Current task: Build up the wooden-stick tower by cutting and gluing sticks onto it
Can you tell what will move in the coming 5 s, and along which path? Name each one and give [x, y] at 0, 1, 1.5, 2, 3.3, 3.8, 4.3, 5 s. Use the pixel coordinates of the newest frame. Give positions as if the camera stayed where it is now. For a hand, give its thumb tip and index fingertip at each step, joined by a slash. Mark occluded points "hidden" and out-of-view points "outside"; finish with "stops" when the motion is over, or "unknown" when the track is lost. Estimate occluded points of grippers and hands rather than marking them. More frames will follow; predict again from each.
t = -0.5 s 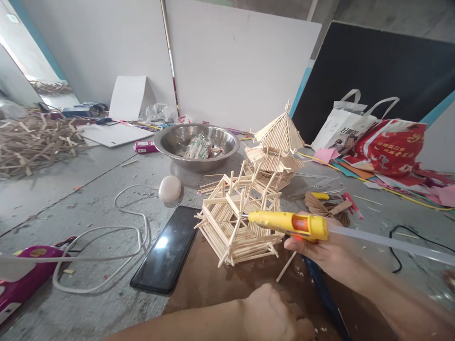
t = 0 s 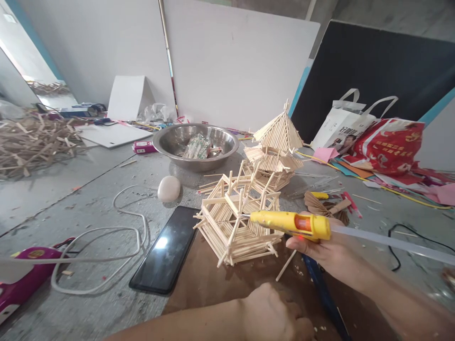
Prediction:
yellow hot glue gun: [294, 224] [308, 223] [315, 223] [317, 223] [347, 199] [339, 211] [343, 212] [343, 212]
short wooden stick: hidden hidden outside outside [321, 336] [319, 284] [291, 243] [254, 215]
right hand: [287, 237]/[287, 238] [300, 236]/[290, 230] [307, 236]/[299, 229] [307, 233]/[300, 231] [350, 196]/[349, 210] [340, 204]/[346, 210] [302, 246]/[296, 246] [268, 215]/[267, 219]

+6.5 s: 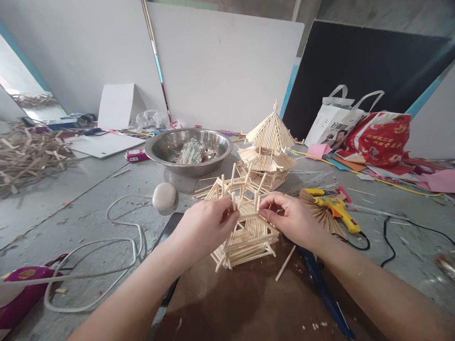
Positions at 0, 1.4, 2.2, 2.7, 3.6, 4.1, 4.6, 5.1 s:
hexagonal wooden-stick tower section: [240, 227] [240, 227] [240, 227] [240, 227] [236, 226] [237, 226] [237, 229] [234, 253]
left hand: [234, 214]/[230, 223] [230, 217]/[230, 222] [231, 217]/[229, 223] [228, 217]/[231, 213] [210, 201]/[205, 189] [218, 206]/[208, 193] [215, 195]/[204, 181] [217, 199]/[215, 187]
right hand: [260, 211]/[260, 213] [259, 212]/[256, 213] [260, 213]/[258, 214] [270, 207]/[269, 210] [269, 199]/[264, 189] [266, 201]/[262, 192] [278, 217]/[270, 207] [299, 309]/[274, 266]

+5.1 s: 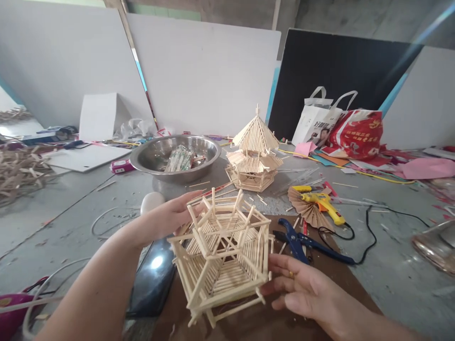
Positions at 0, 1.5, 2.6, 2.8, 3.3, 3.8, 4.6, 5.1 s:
hexagonal wooden-stick tower section: [222, 258] [226, 249] stops
blue-handled cutters: [301, 243] [301, 243] [305, 245] [314, 235] [315, 245] [315, 258] stops
right hand: [284, 303]/[263, 266] [303, 221]/[297, 220] [305, 262]/[307, 264] [311, 254]/[314, 258] [307, 258]/[310, 259] [308, 232]/[304, 232] [306, 216]/[300, 219] [306, 217]/[302, 223]

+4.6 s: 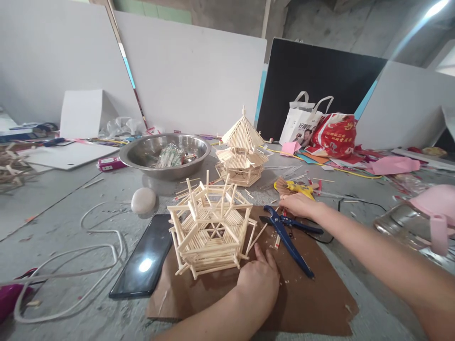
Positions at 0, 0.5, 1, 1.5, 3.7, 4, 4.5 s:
long wooden stick: hidden hidden [282, 198] [280, 200] [307, 218] [274, 223] [255, 220]
left hand: [273, 276]/[269, 251] [274, 277]/[269, 251] [271, 276]/[269, 251] [272, 275]/[269, 252] [313, 304]/[300, 303] [294, 284]/[291, 252] [275, 279]/[273, 236]
right hand: [287, 207]/[283, 210] [287, 209]/[284, 213] [279, 197]/[276, 198] [276, 201]/[275, 202] [303, 219]/[305, 222] [279, 222]/[282, 222] [261, 222]/[264, 222]

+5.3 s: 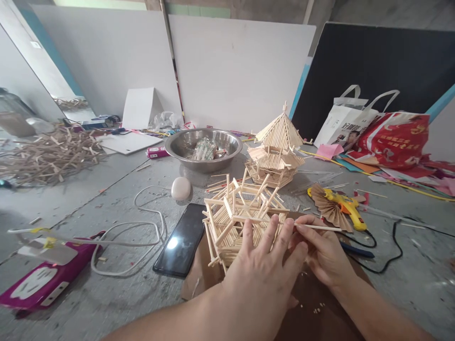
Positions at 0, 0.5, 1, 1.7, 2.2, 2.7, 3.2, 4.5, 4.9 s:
blue-handled cutters: [357, 251] [357, 251] [357, 251] [357, 251] [357, 251] [357, 251] [337, 253] [348, 276] [347, 276]
long wooden stick: [288, 224] [290, 222] [290, 223] [290, 223] [307, 227] [370, 266] [341, 240] [352, 227] [351, 226]
left hand: [298, 300]/[308, 245] [242, 225]/[241, 235] [247, 220]/[241, 231] [236, 224]/[243, 231] [260, 227]/[254, 235] [315, 277]/[310, 292] [316, 264]/[313, 277] [326, 264]/[312, 268] [325, 261]/[309, 263]
right hand: [298, 227]/[299, 226] [298, 225]/[298, 226] [297, 224]/[297, 225] [298, 225]/[298, 225] [316, 229]/[316, 230] [342, 248]/[339, 218] [336, 264]/[333, 229] [335, 271]/[321, 241] [336, 272]/[322, 243]

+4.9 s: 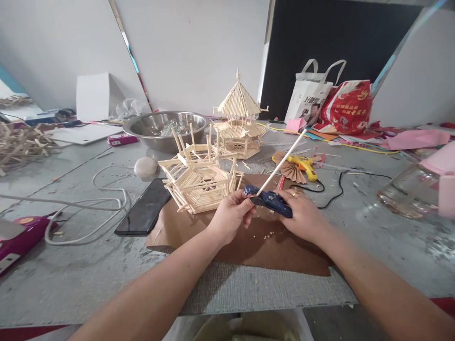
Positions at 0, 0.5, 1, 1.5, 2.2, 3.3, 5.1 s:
blue-handled cutters: [273, 201] [273, 200] [272, 201] [272, 202] [265, 202] [267, 205] [278, 211]
long wooden stick: [279, 165] [283, 165] [281, 166] [281, 165] [265, 175] [260, 180] [255, 181]
left hand: [259, 196]/[252, 204] [261, 199]/[254, 202] [259, 196]/[254, 204] [259, 196]/[254, 206] [256, 204]/[255, 216] [256, 206]/[255, 219] [272, 237]/[267, 240]
right hand: [282, 213]/[272, 194] [281, 212]/[273, 193] [281, 212]/[273, 195] [279, 212]/[273, 200] [271, 207]/[281, 216] [269, 195]/[287, 222] [303, 162]/[307, 166]

